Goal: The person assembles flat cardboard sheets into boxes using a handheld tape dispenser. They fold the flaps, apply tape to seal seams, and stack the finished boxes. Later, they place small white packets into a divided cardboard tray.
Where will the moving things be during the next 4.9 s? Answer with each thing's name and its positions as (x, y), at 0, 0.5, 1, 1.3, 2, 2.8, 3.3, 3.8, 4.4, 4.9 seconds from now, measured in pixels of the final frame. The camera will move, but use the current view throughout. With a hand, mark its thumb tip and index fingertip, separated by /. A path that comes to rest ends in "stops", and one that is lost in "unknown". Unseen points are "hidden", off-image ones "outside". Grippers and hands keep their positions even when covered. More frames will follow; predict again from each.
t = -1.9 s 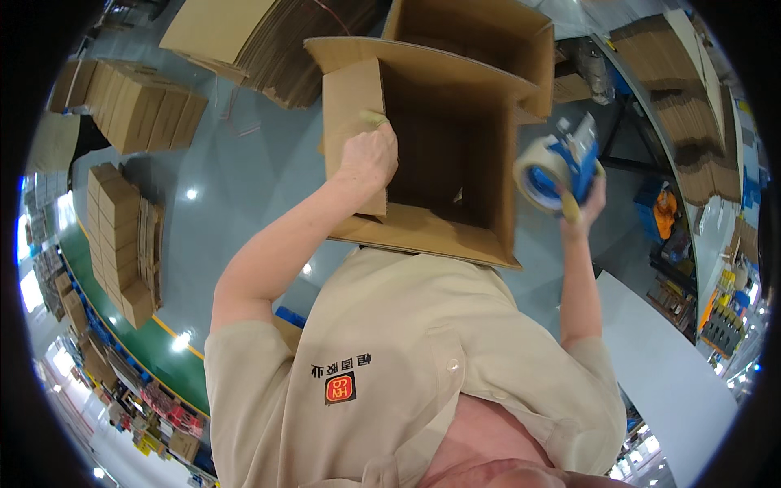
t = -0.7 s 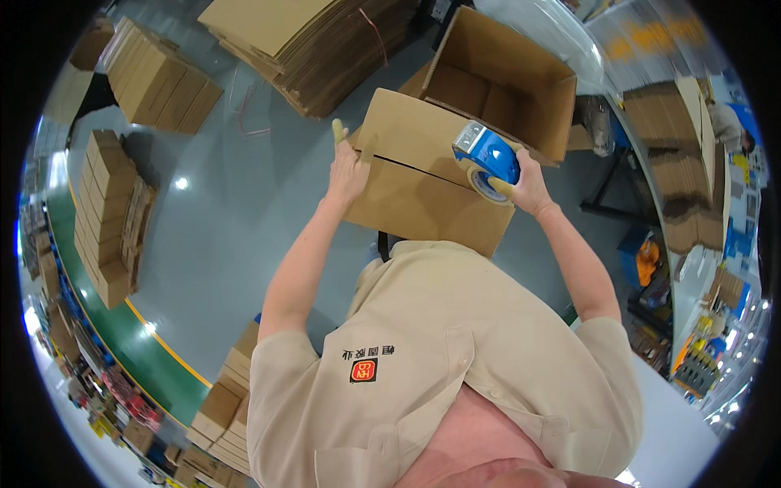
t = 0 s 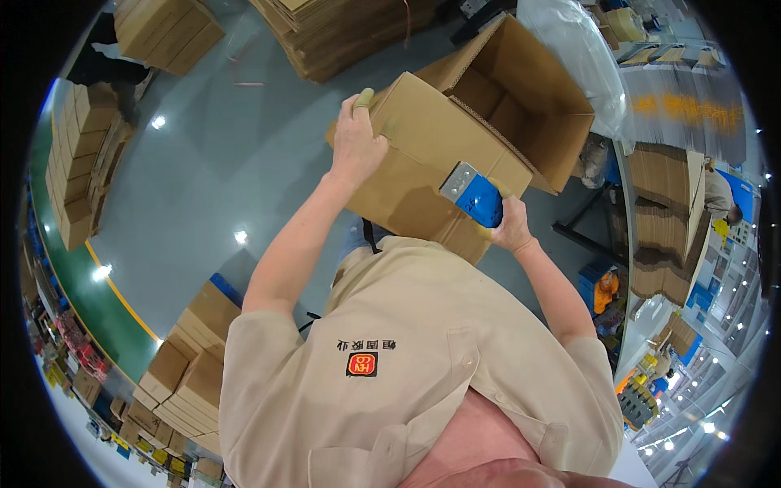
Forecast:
blue handheld tape dispenser: (475, 198) (464, 187) (432, 148) (435, 155) (535, 223) (546, 214) (528, 237) (531, 290) (527, 269) (540, 242)
large cardboard box: (427, 165) (434, 147) (439, 147) (447, 141) (523, 175) (550, 166) (625, 310) (531, 344) (485, 363) (463, 289)
left hand: (380, 126)/(369, 97) (425, 163)/(437, 159) (363, 120)/(366, 120) (386, 97)/(360, 87) (418, 111)/(390, 78) (424, 108)/(402, 94) (520, 314)/(514, 294) (468, 308)/(452, 298) (413, 326)/(407, 307) (367, 296)/(363, 285)
right hand: (477, 220)/(489, 179) (469, 211)/(482, 165) (445, 174)/(450, 134) (448, 183)/(448, 137) (531, 221)/(533, 206) (543, 208)/(558, 218) (527, 226)/(538, 225) (535, 288)/(543, 281) (517, 284)/(533, 249) (524, 238)/(519, 220)

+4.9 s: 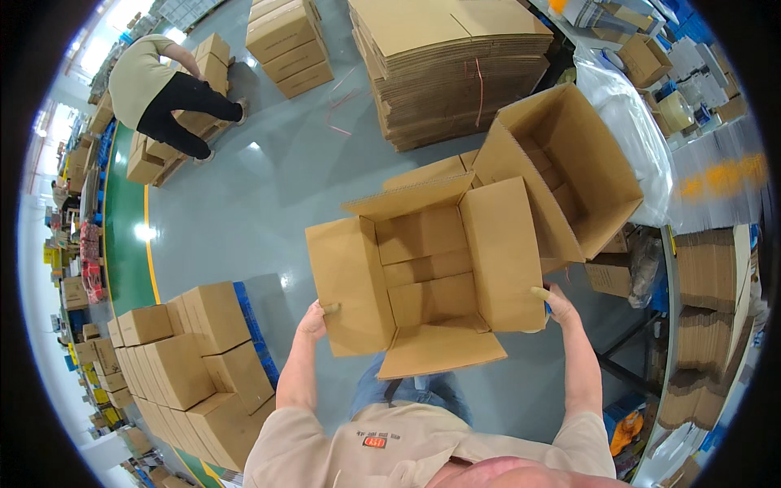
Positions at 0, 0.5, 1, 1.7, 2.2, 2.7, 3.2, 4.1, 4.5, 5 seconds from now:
blue handheld tape dispenser: (545, 309) (608, 255) (558, 377) (492, 468) (521, 453) (573, 453) (634, 467) (669, 441) (660, 462) (664, 470)
large cardboard box: (425, 273) (452, 229) (446, 231) (516, 264) (644, 377) stops
narrow cardboard box: hidden hidden hidden hidden (741, 377) (736, 373) (746, 361) (744, 356) hidden (667, 470)
left hand: (337, 306)/(339, 297) (373, 283)/(375, 273) (364, 278)/(364, 263) (479, 269)/(481, 250) (659, 324)/(672, 304) (733, 378)/(741, 363) (729, 377)/(740, 348) (727, 387)/(727, 375) unknown
right hand: (526, 294)/(527, 284) (596, 284)/(623, 245) (573, 383)/(569, 379) (501, 464)/(493, 466) (532, 454)/(517, 455) (580, 450)/(568, 457) (636, 465)/(631, 470) (669, 441)/(668, 443) (658, 465)/(658, 463) (665, 472)/(660, 473)

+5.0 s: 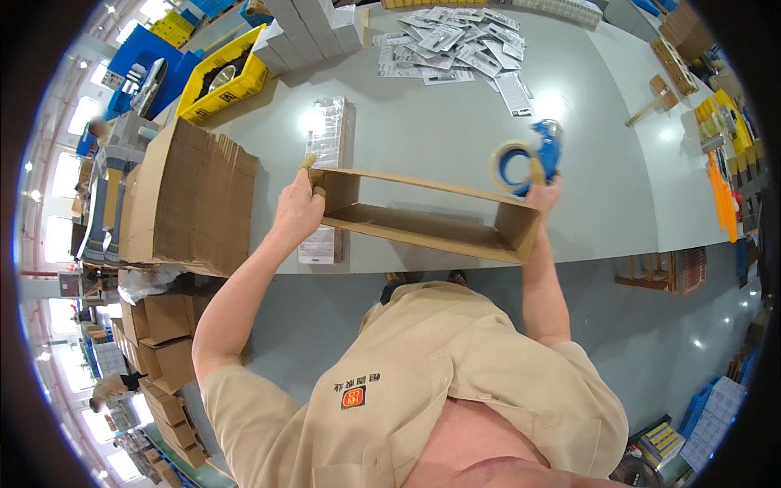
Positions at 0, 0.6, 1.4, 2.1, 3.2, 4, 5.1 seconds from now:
blue handheld tape dispenser: (530, 160) (601, 204) (509, 204) (528, 201) (501, 229) (435, 226) (565, 257)
narrow cardboard box: (422, 216) (429, 212) (413, 223) (405, 228) (411, 224) (369, 215) (426, 221)
left hand: (319, 188)/(313, 161) (388, 204)/(379, 191) (362, 222)/(361, 214) (414, 237)/(410, 204) (433, 209)/(429, 189) (339, 207)/(346, 206) (365, 204)/(362, 203)
right hand: (532, 159)/(541, 167) (591, 209)/(613, 198) (516, 234)/(515, 181) (533, 224)/(538, 178) (509, 261)/(504, 204) (468, 244)/(463, 212) (569, 276)/(557, 239)

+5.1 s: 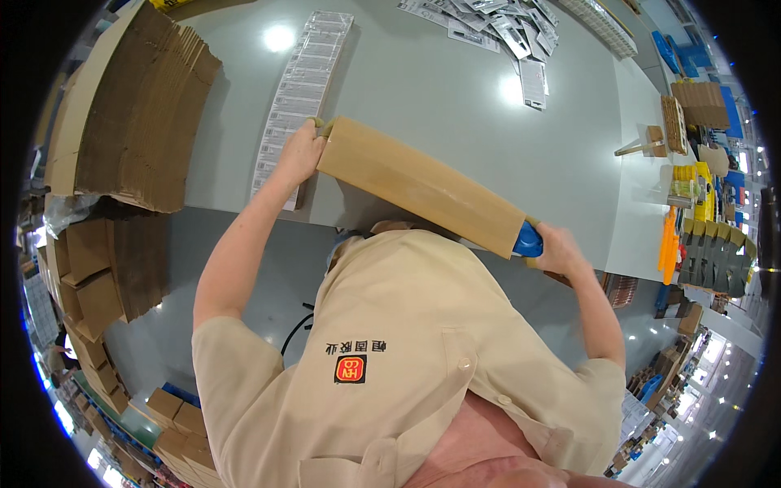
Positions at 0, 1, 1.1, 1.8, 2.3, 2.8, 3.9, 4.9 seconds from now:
blue handheld tape dispenser: (527, 240) (575, 200) (554, 206) (476, 155) (539, 110) (521, 125) (532, 229) (551, 226)
narrow cardboard box: (422, 185) (477, 54) stops
narrow cardboard box: (82, 104) (82, 104) (106, 134) (108, 128) (200, 65) (486, 186) (464, 207) (475, 212)
left hand: (324, 139)/(320, 137) (155, 150)/(115, 168) (140, 182)/(109, 198) (113, 232)/(109, 229) (72, 308)/(64, 252) (323, 147)/(330, 145) (331, 237)/(351, 201) (454, 170)/(450, 133)
right hand: (528, 259)/(523, 221) (578, 202)/(581, 196) (560, 212)/(565, 203) (473, 177)/(485, 139) (538, 121)/(554, 106) (532, 126)/(536, 125) (545, 258)/(543, 195) (557, 256)/(558, 196)

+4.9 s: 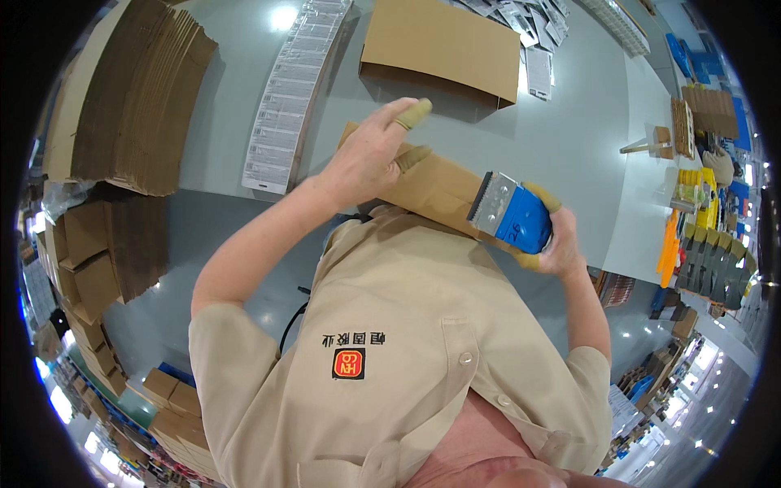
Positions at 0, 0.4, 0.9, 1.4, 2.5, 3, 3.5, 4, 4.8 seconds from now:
blue handheld tape dispenser: (511, 213) (511, 217) (413, 178) (527, 227) (535, 96) (517, 209) (473, 180) (559, 119) (569, 212)
narrow cardboard box: (433, 189) (431, 187) (420, 182) (404, 177) (421, 48) (450, 24) stops
narrow cardboard box: (76, 91) (76, 91) (76, 91) (76, 91) (76, 91) (76, 91) (100, 98) (171, 109) (408, 180)
left hand: (420, 147)/(423, 111) (472, 182)/(478, 188) (314, 136)/(324, 138) (286, 132)/(287, 144) (341, 56)/(328, 57) (126, 132)/(95, 150) (111, 168)/(110, 164) (64, 253)/(63, 211) (322, 153)/(309, 130)
right hand: (514, 243)/(522, 186) (513, 245)/(523, 187) (449, 216)/(444, 159) (533, 244)/(532, 201) (549, 94)/(545, 97) (515, 211)/(525, 207) (465, 197)/(484, 167) (566, 129)/(573, 121) (560, 211)/(583, 194)

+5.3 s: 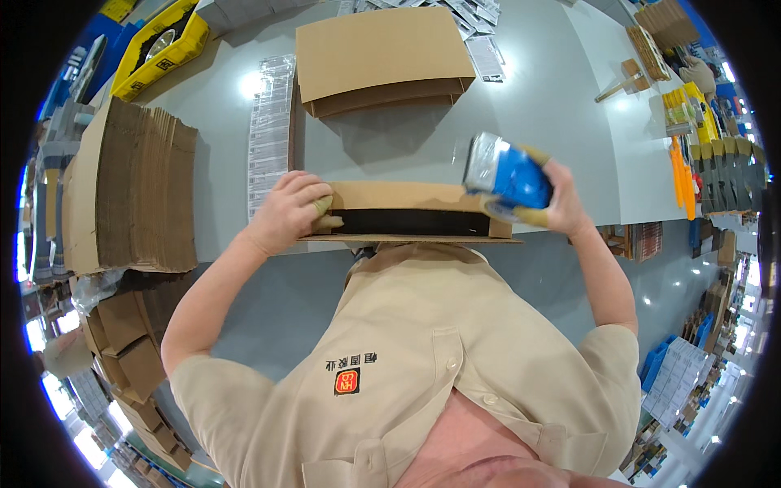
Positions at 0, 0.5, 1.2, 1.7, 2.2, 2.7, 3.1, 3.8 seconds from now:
blue handheld tape dispenser: (508, 176) (527, 170) (499, 215) (422, 216) (527, 222) (535, 181) (503, 28) (488, 193)
narrow cardboard box: (409, 212) (432, 210) (432, 209) (421, 210) (405, 214) (412, 199) (368, 45) (450, 31)
left hand: (320, 213)/(322, 201) (361, 176)/(366, 160) (443, 201)/(451, 188) (315, 185)/(307, 184) (297, 198)/(290, 184) (336, 238)/(316, 204) (283, 62)/(279, 70) (143, 246)/(137, 243)
right hand: (517, 214)/(522, 155) (537, 206)/(535, 147) (514, 238)/(507, 181) (468, 234)/(459, 202) (533, 240)/(524, 206) (553, 177)/(543, 177) (521, 22)/(516, 23) (490, 198)/(498, 182)

